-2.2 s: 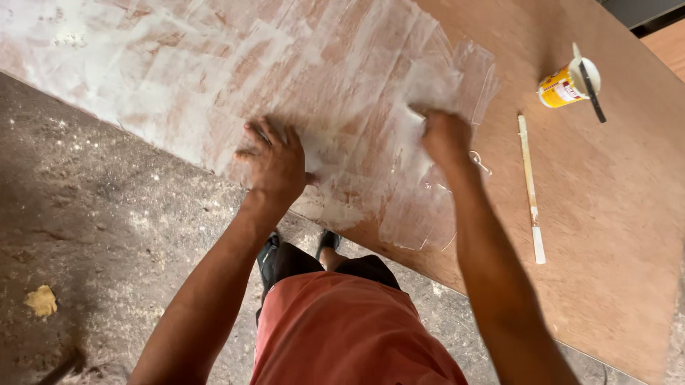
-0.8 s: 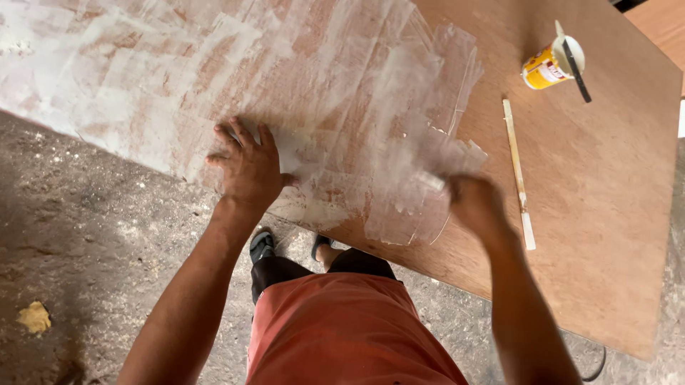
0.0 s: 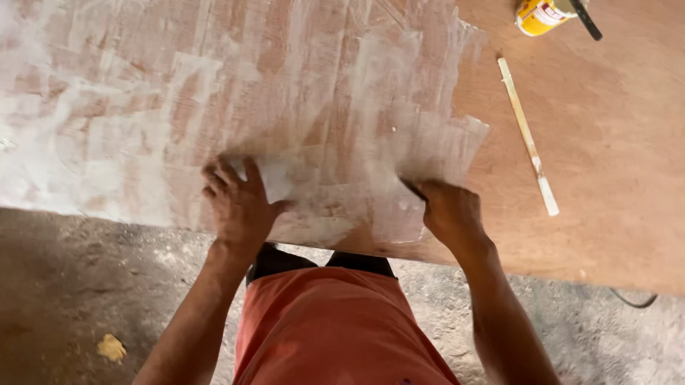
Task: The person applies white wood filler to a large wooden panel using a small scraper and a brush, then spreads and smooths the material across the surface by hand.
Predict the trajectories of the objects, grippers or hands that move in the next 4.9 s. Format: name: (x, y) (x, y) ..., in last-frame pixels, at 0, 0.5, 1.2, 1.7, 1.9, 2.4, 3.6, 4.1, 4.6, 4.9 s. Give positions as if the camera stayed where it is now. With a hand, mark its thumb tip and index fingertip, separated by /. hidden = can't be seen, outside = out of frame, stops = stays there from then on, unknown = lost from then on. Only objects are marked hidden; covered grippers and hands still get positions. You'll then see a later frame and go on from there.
dark flat scraper: (413, 188) (360, 187) (376, 266) (481, 246) (454, 228) (311, 224) (357, 224) (442, 229) (293, 248) (334, 240)
left hand: (293, 202)/(244, 155) (260, 208)/(238, 141) (263, 207)/(242, 137) (263, 213)/(243, 141) (254, 205)/(244, 137) (248, 185)/(261, 118) (247, 175)/(262, 114) (243, 178)/(260, 121) (246, 189)/(259, 120) (244, 182)/(259, 119)
right hand: (435, 197)/(423, 191) (375, 192)/(368, 191) (375, 271)/(369, 259) (479, 253)/(478, 241) (458, 238)/(457, 238) (312, 233)/(317, 221) (356, 225)/(357, 217) (444, 236)/(442, 242) (298, 256)/(301, 245) (337, 257)/(335, 237)

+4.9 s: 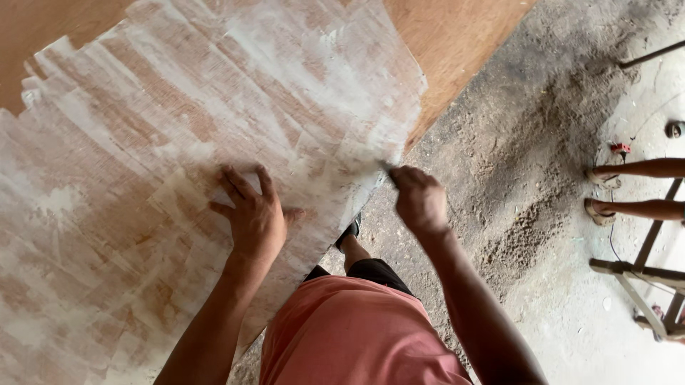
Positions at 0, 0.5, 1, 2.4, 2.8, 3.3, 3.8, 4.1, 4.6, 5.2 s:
dark flat scraper: (389, 170) (416, 229) (486, 291) outside (487, 319) (462, 207) (468, 143) (437, 147) (439, 107) (445, 91)
left hand: (298, 211)/(255, 167) (300, 224)/(262, 170) (333, 264)/(312, 210) (408, 283)/(399, 241) (354, 260)/(332, 222) (352, 250)/(320, 210) (333, 232)/(318, 206) (332, 233)/(316, 209) stops
right hand: (404, 176)/(386, 167) (423, 240)/(424, 230) (497, 293)/(486, 287) outside (502, 329)/(502, 327) (479, 206)/(473, 200) (480, 145)/(471, 138) (442, 157)/(430, 154) (457, 113)/(443, 104) (453, 91)/(445, 84)

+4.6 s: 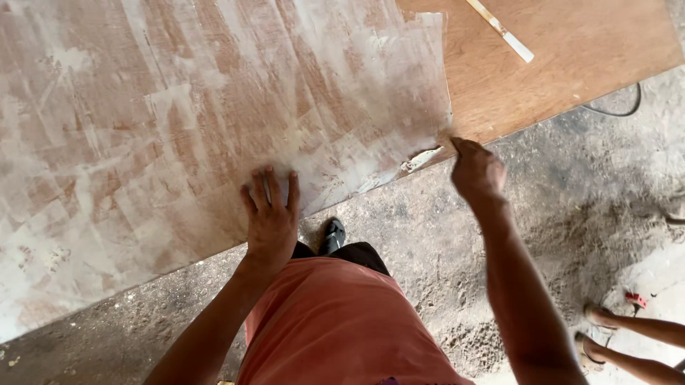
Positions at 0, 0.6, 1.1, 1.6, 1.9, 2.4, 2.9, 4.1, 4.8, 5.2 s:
dark flat scraper: (452, 143) (463, 131) (455, 135) (452, 150) (396, 163) (448, 133) (461, 118) hidden hidden hidden
left hand: (294, 207)/(292, 174) (288, 203)/(290, 170) (289, 207)/(289, 171) (287, 205)/(287, 171) (291, 204)/(288, 168) (309, 224)/(292, 172) (319, 217)/(290, 178) outside outside outside
right hand: (465, 156)/(457, 143) (470, 133)/(466, 125) (457, 149)/(452, 144) (447, 161)/(444, 160) (399, 168)/(397, 165) (461, 133)/(468, 124) (492, 95)/(509, 78) outside outside outside

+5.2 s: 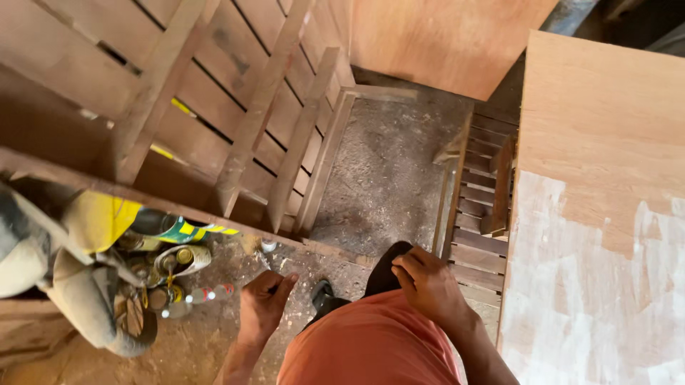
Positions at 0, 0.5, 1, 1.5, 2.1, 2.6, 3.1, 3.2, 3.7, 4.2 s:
left hand: (294, 275)/(282, 287) (361, 135)/(352, 143) (376, 12)/(373, 13) outside outside outside outside outside outside outside
right hand: (397, 269)/(396, 264) (464, 136)/(466, 132) outside outside outside outside outside outside outside outside

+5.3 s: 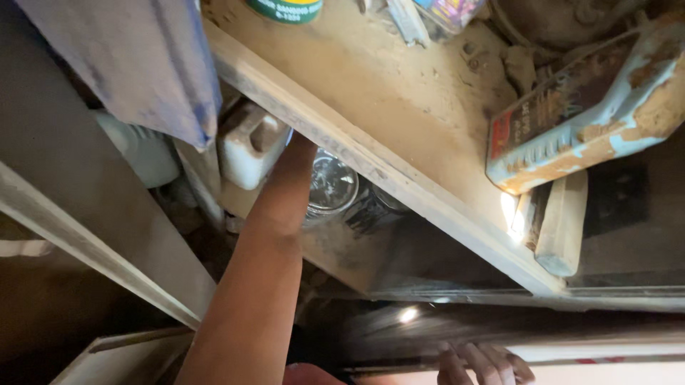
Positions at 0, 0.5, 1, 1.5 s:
white cylindrical plastic bottle: (290, 137) (268, 123) (350, 279) (278, 225)
left hand: (325, 125)/(309, 115) (292, 132)/(255, 104) (338, 278)/(310, 218) (285, 231)/(232, 216)
right hand: (446, 352)/(447, 349) (416, 361)/(413, 351) (365, 323)/(391, 271) (385, 346)/(387, 309)

